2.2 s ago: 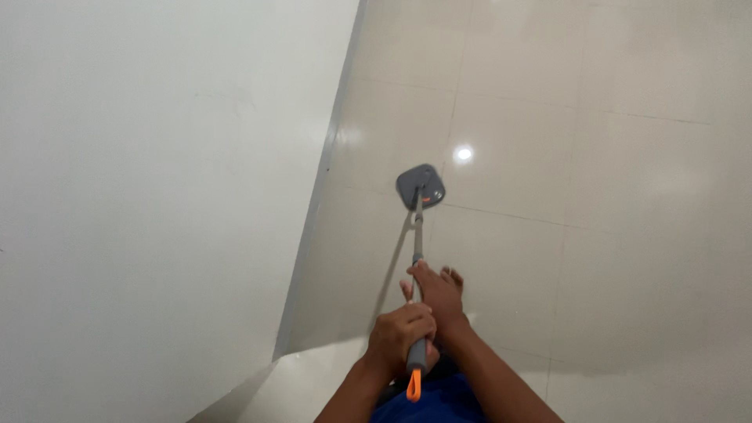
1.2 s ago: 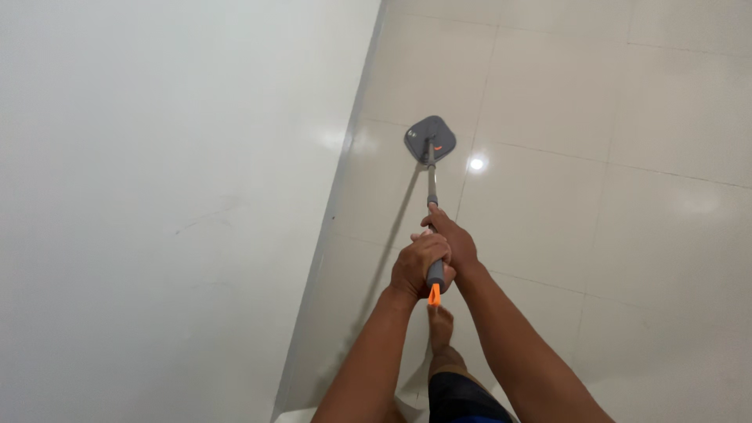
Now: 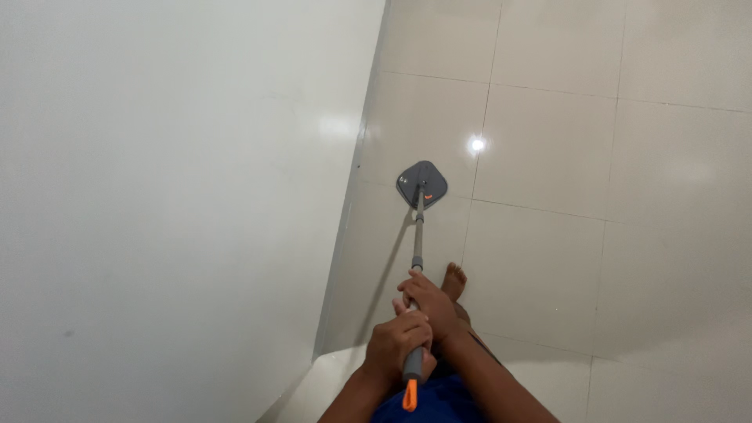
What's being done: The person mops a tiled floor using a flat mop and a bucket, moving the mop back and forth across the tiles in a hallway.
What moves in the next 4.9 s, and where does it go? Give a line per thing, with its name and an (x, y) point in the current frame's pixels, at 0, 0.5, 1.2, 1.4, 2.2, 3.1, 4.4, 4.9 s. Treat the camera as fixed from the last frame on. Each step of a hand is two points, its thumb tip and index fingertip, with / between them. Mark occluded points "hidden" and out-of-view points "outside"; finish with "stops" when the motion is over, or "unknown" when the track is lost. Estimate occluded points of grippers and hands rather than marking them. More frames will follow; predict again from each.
gray flat mop with orange loop: (417, 258) (418, 255) (404, 283) (402, 287) (413, 267) (408, 274) (409, 276) (411, 270)
left hand: (424, 348)/(422, 343) (429, 349)/(428, 342) (417, 378)/(413, 374) (416, 382)/(413, 376) (429, 364)/(424, 359) (420, 365)/(418, 364) (421, 368)/(421, 364) (422, 358)/(423, 354)
right hand: (394, 299)/(404, 295) (405, 290)/(413, 290) (392, 309)/(401, 287) (392, 312)/(400, 295) (403, 305)/(406, 291) (402, 301)/(402, 283) (399, 318)/(400, 306) (406, 298)/(403, 287)

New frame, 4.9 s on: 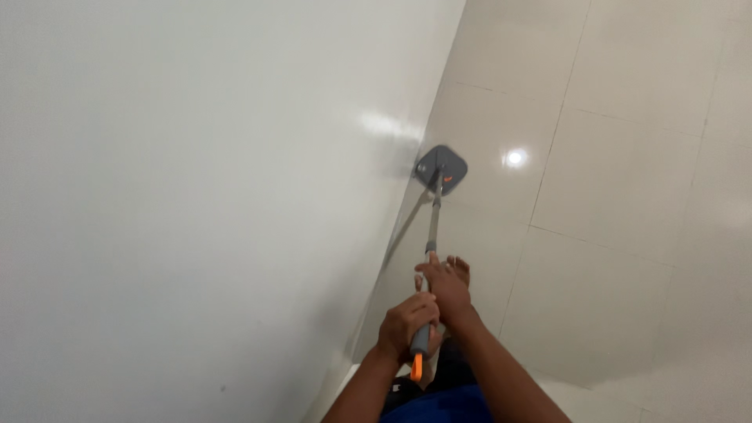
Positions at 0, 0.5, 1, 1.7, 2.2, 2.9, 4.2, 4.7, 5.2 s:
gray flat mop with orange loop: (431, 246) (428, 261) (430, 262) (424, 273) (437, 229) (423, 239) (411, 283) (425, 243) (429, 222)
left hand: (430, 321)/(432, 317) (429, 348)/(430, 343) (433, 345)/(432, 342) (426, 366)/(425, 361) (448, 290)/(445, 291) (428, 297)/(427, 296) (407, 375)/(412, 379) (423, 323)/(417, 325) (434, 288)/(429, 290)
right hand: (422, 274)/(420, 265) (426, 296)/(421, 278) (424, 288)/(427, 278) (414, 312)/(417, 292) (417, 258)/(424, 242) (412, 278)/(413, 256) (396, 310)/(408, 307) (401, 286)/(414, 290) (430, 240)/(425, 245)

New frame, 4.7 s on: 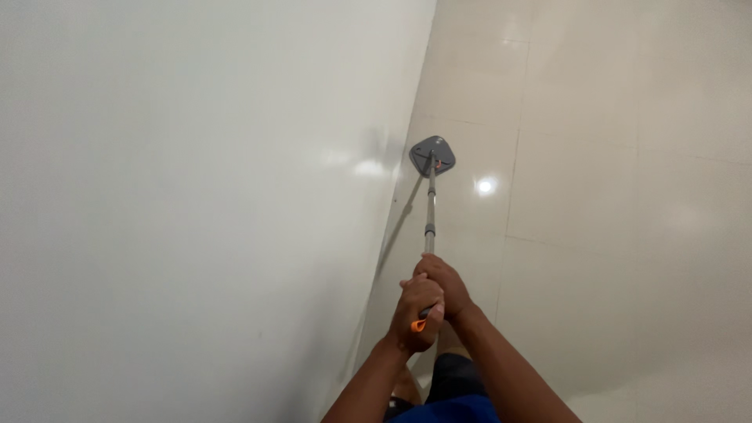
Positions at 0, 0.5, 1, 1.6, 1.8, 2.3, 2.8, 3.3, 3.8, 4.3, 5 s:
gray flat mop with orange loop: (430, 229) (431, 209) (432, 208) (453, 241) (463, 261) (460, 231) (448, 215) (450, 231) (458, 236) (456, 217) (448, 208)
left hand: (437, 308)/(431, 313) (444, 273)/(439, 277) (437, 260)/(436, 268) (461, 315)/(456, 321) (474, 348)/(466, 351) (474, 307)/(469, 307) (457, 275)/(455, 279) (453, 288)/(449, 294) (459, 296)/(454, 301) (464, 286)/(457, 290) (443, 259)/(439, 264)
right hand: (407, 281)/(421, 283) (432, 231)/(427, 237) (414, 245)/(419, 246) (428, 290)/(438, 289) (436, 311)/(449, 313) (443, 272)/(451, 274) (430, 253)/(437, 253) (426, 274)/(437, 270) (428, 281)/(441, 278) (433, 261)/(443, 269) (418, 245)/(433, 247)

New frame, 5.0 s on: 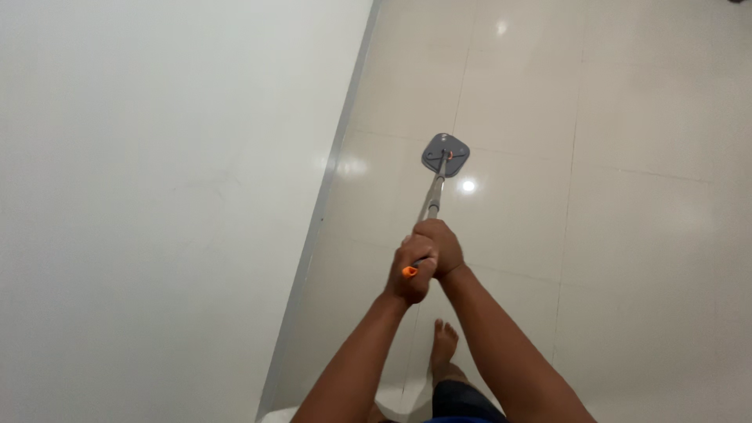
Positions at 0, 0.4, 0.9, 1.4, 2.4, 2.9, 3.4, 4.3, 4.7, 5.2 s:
gray flat mop with orange loop: (434, 206) (433, 215) (449, 219) (458, 211) (445, 197) (455, 196) (459, 194) (457, 181) (461, 188) (475, 183)
left hand: (429, 261)/(425, 266) (437, 267)/(433, 270) (453, 291)/(446, 293) (465, 288)/(458, 293) (448, 259)/(444, 262) (460, 260)/(454, 265) (465, 264)/(459, 267) (465, 248)/(460, 250) (471, 253)/(465, 256) (487, 248)/(483, 252)
right hand: (404, 244)/(420, 246) (412, 249)/(421, 246) (422, 265)/(435, 266) (435, 260)/(447, 266) (425, 236)/(434, 237) (433, 241)/(443, 242) (436, 244)/(447, 245) (437, 228)/(446, 226) (444, 233)/(452, 231) (453, 238)/(464, 236)

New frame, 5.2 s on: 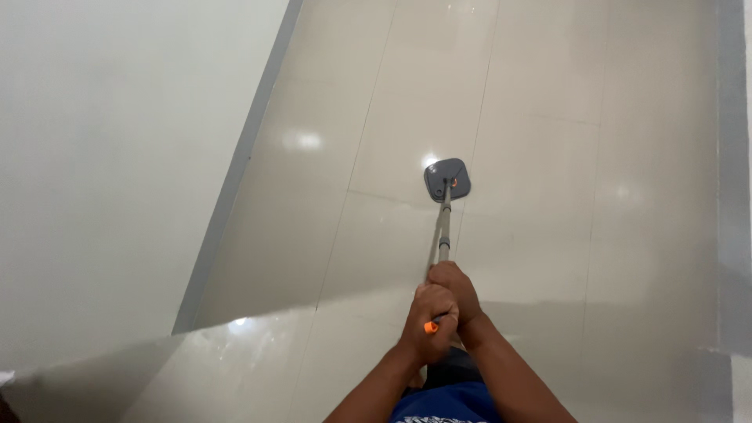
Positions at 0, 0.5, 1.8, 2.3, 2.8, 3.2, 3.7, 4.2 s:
gray flat mop with orange loop: (444, 242) (451, 226) (449, 238) (456, 226) (453, 218) (453, 220) (448, 225) (454, 239)
left hand: (450, 318)/(446, 322) (458, 295)/(454, 296) (449, 301)/(444, 303) (461, 290)/(456, 295) (449, 284)/(447, 286) (448, 288)/(445, 289) (454, 291)/(450, 292) (454, 309)/(449, 313)
right hand: (420, 288)/(432, 287) (430, 270)/(437, 271) (427, 277)/(438, 276) (433, 268)/(446, 270) (430, 266)/(438, 266) (430, 265)/(438, 262) (432, 269)/(439, 263) (434, 281)/(443, 279)

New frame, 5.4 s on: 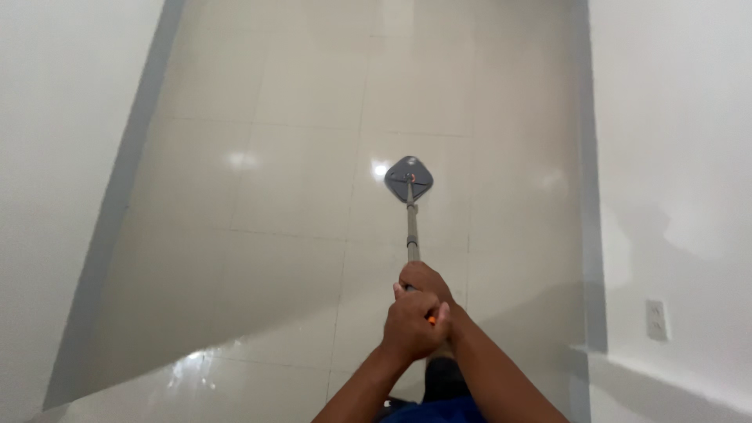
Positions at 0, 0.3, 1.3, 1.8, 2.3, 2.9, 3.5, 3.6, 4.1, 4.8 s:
gray flat mop with orange loop: (412, 241) (409, 244) (428, 299) (426, 273) (403, 255) (407, 280) (420, 269) (421, 262) (422, 255) (415, 264)
left hand: (446, 307)/(429, 320) (439, 300)/(425, 315) (467, 352)/(453, 367) (472, 338)/(459, 348) (435, 317)/(423, 327) (444, 341)/(433, 352) (448, 318)/(434, 335) (444, 308)/(430, 325) (450, 308)/(436, 319) (441, 326)/(430, 337)
right hand: (395, 285)/(409, 289) (391, 281)/(409, 290) (406, 345)/(424, 346) (413, 315)/(426, 318) (390, 295)/(402, 298) (395, 330)/(407, 326) (400, 304)/(416, 308) (400, 304)/(416, 308) (404, 291)/(418, 296) (400, 303)/(405, 293)

